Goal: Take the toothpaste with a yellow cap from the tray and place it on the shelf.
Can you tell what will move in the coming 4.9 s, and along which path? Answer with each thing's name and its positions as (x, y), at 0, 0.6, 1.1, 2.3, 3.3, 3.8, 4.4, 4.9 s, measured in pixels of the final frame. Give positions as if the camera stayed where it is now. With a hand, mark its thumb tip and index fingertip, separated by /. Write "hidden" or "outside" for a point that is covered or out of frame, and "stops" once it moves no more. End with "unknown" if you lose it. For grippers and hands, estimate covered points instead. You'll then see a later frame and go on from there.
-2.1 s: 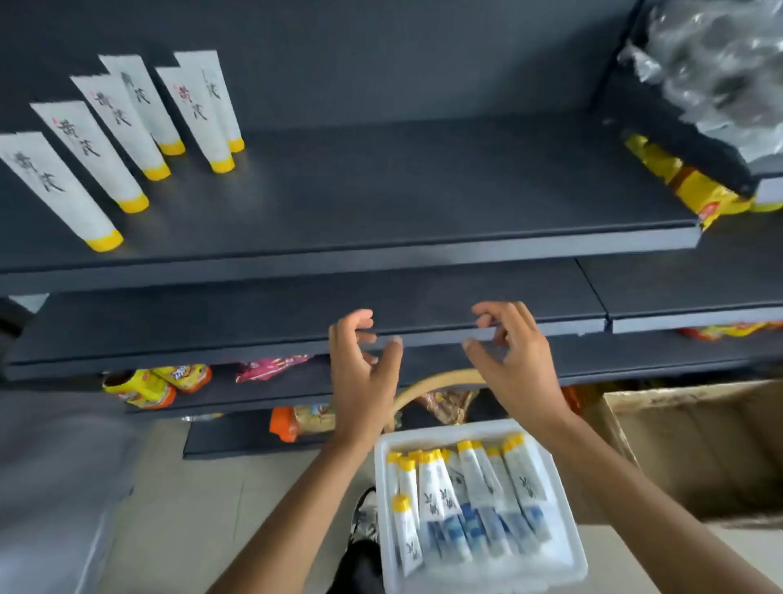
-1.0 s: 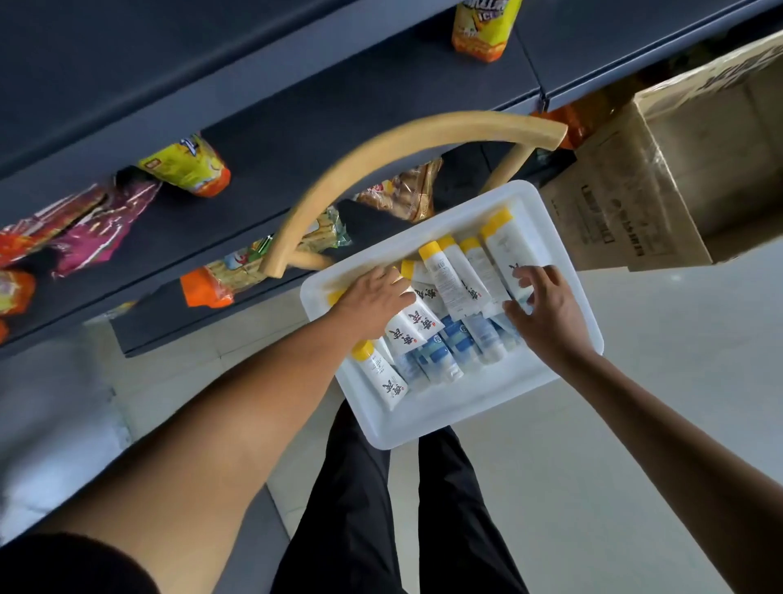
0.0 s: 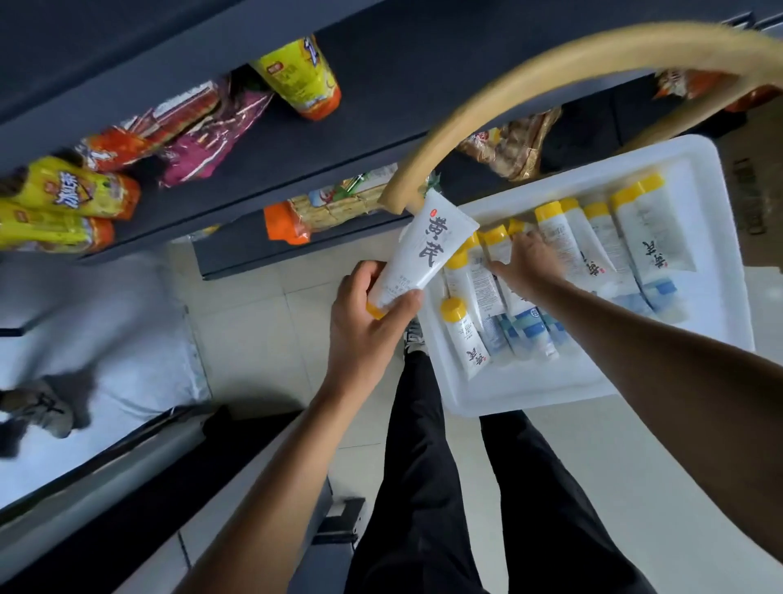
white tube with yellow cap: (420, 251) (372, 216) hidden hidden hidden hidden hidden hidden
white tube with yellow cap: (563, 245) (543, 250) outside hidden hidden hidden hidden hidden
left hand: (415, 292)/(397, 287) (400, 299)/(367, 271) unknown
right hand: (483, 260)/(514, 241) (523, 259)/(543, 237) (672, 180)/(724, 57) unknown

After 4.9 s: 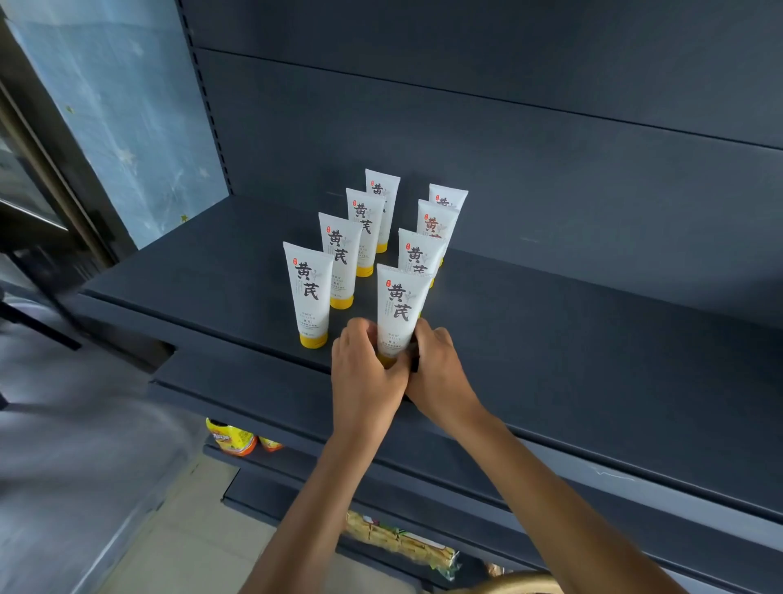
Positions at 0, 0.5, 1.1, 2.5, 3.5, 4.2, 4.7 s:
left hand: (411, 346)/(383, 337) (404, 359)/(378, 339) (499, 593)/(482, 551) outside outside outside outside/(656, 554)
right hand: (391, 354)/(396, 342) (398, 365)/(412, 335) (605, 588)/(619, 547) outside outside outside outside

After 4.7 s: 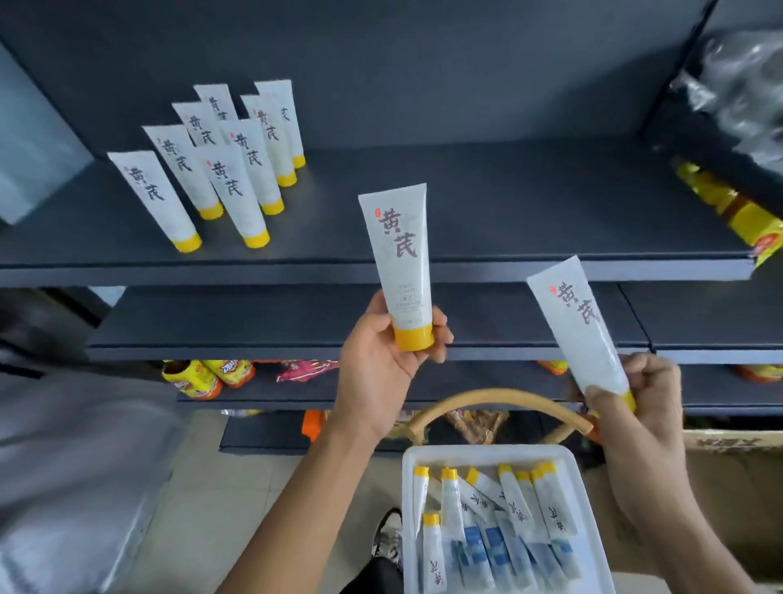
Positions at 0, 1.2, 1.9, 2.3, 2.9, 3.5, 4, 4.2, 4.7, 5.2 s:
white tube with yellow cap: (403, 266) (337, 120) (333, 118) (333, 107) stops
white tube with yellow cap: (582, 333) (441, 131) (384, 123) (384, 105) (330, 141) (326, 142) (322, 135) stops
left hand: (398, 306)/(420, 277) (347, 151)/(333, 137) (342, 148)/(330, 141) (336, 161)/(329, 147) (327, 178)/(325, 150) (323, 179)/(322, 157) (361, 245)/(360, 217) (399, 326)/(403, 300) (460, 493)/(452, 475) (464, 489)/(437, 473)
right hand: (582, 386)/(606, 358) (409, 189)/(414, 143) (365, 163)/(375, 137) (364, 144)/(375, 124) (325, 171)/(331, 148) (324, 179)/(337, 158) (403, 234)/(415, 202) (473, 297)/(483, 266) (551, 498)/(565, 472) (538, 514)/(545, 494)

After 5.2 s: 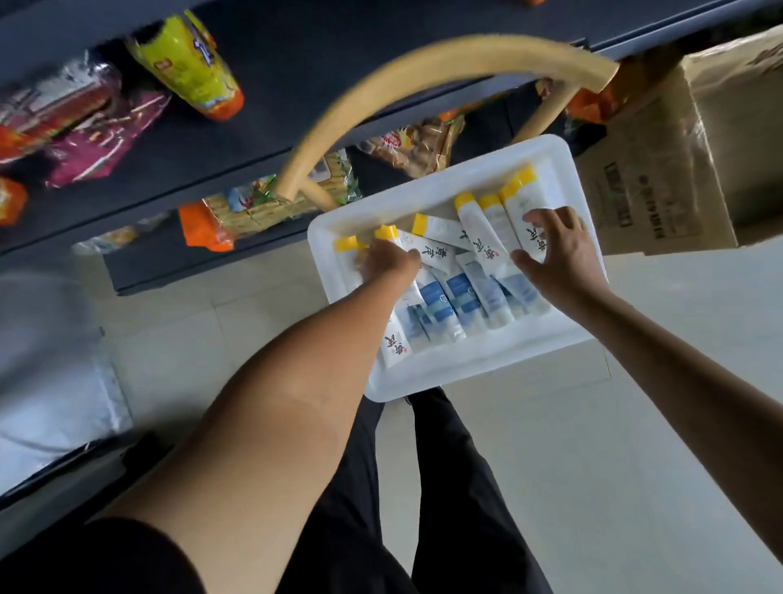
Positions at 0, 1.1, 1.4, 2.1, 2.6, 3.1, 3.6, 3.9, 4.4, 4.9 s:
white tube with yellow cap: (401, 263) (379, 275) (360, 264) hidden hidden hidden hidden hidden hidden hidden
white tube with yellow cap: (481, 233) (476, 242) (494, 259) outside hidden hidden hidden hidden hidden hidden
left hand: (412, 251)/(374, 242) (349, 306)/(348, 278) (342, 329)/(323, 299) unknown
right hand: (516, 254)/(526, 223) (461, 229)/(479, 194) (487, 244)/(509, 209) outside/(707, 165) unknown

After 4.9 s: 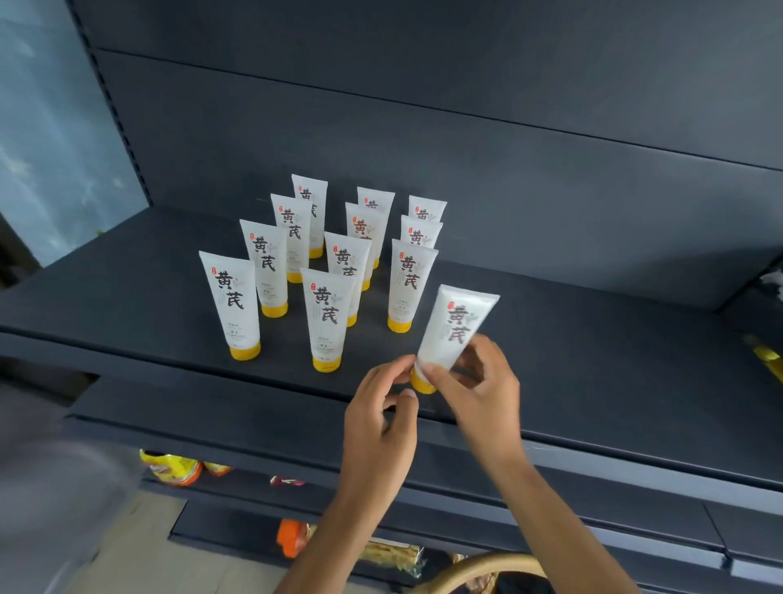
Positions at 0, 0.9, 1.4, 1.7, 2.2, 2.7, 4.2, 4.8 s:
white tube with yellow cap: (449, 337) (398, 329) stops
left hand: (402, 394)/(415, 358) (386, 383)/(379, 343) (385, 390)/(373, 353) (396, 446)/(378, 403) outside/(486, 592) outside outside outside
right hand: (425, 366)/(443, 337) (387, 375)/(394, 355) (393, 380)/(400, 348) (448, 432)/(457, 393) outside outside outside outside

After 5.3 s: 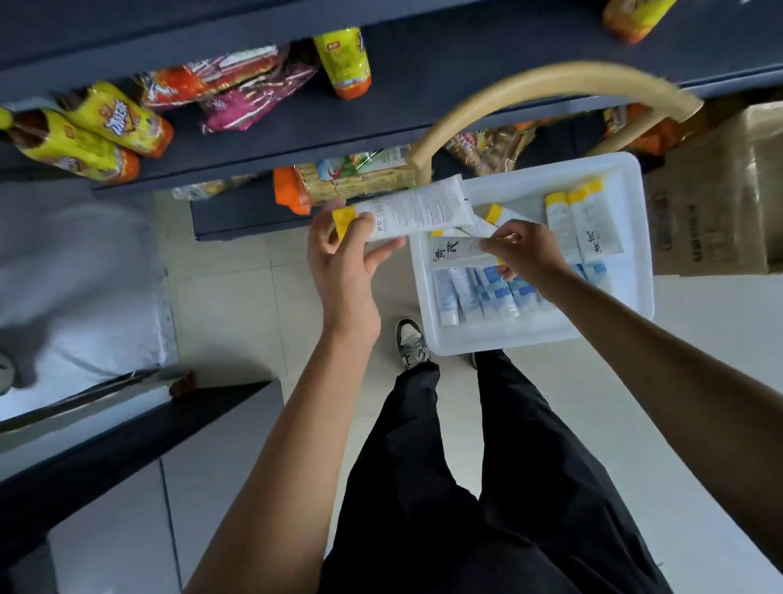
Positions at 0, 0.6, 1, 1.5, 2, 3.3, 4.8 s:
white tube with yellow cap: (469, 251) (727, 76) hidden hidden hidden hidden hidden
left hand: (369, 219)/(355, 206) (326, 8)/outside unknown
right hand: (485, 244)/(493, 246) (719, 175)/(669, 106) unknown

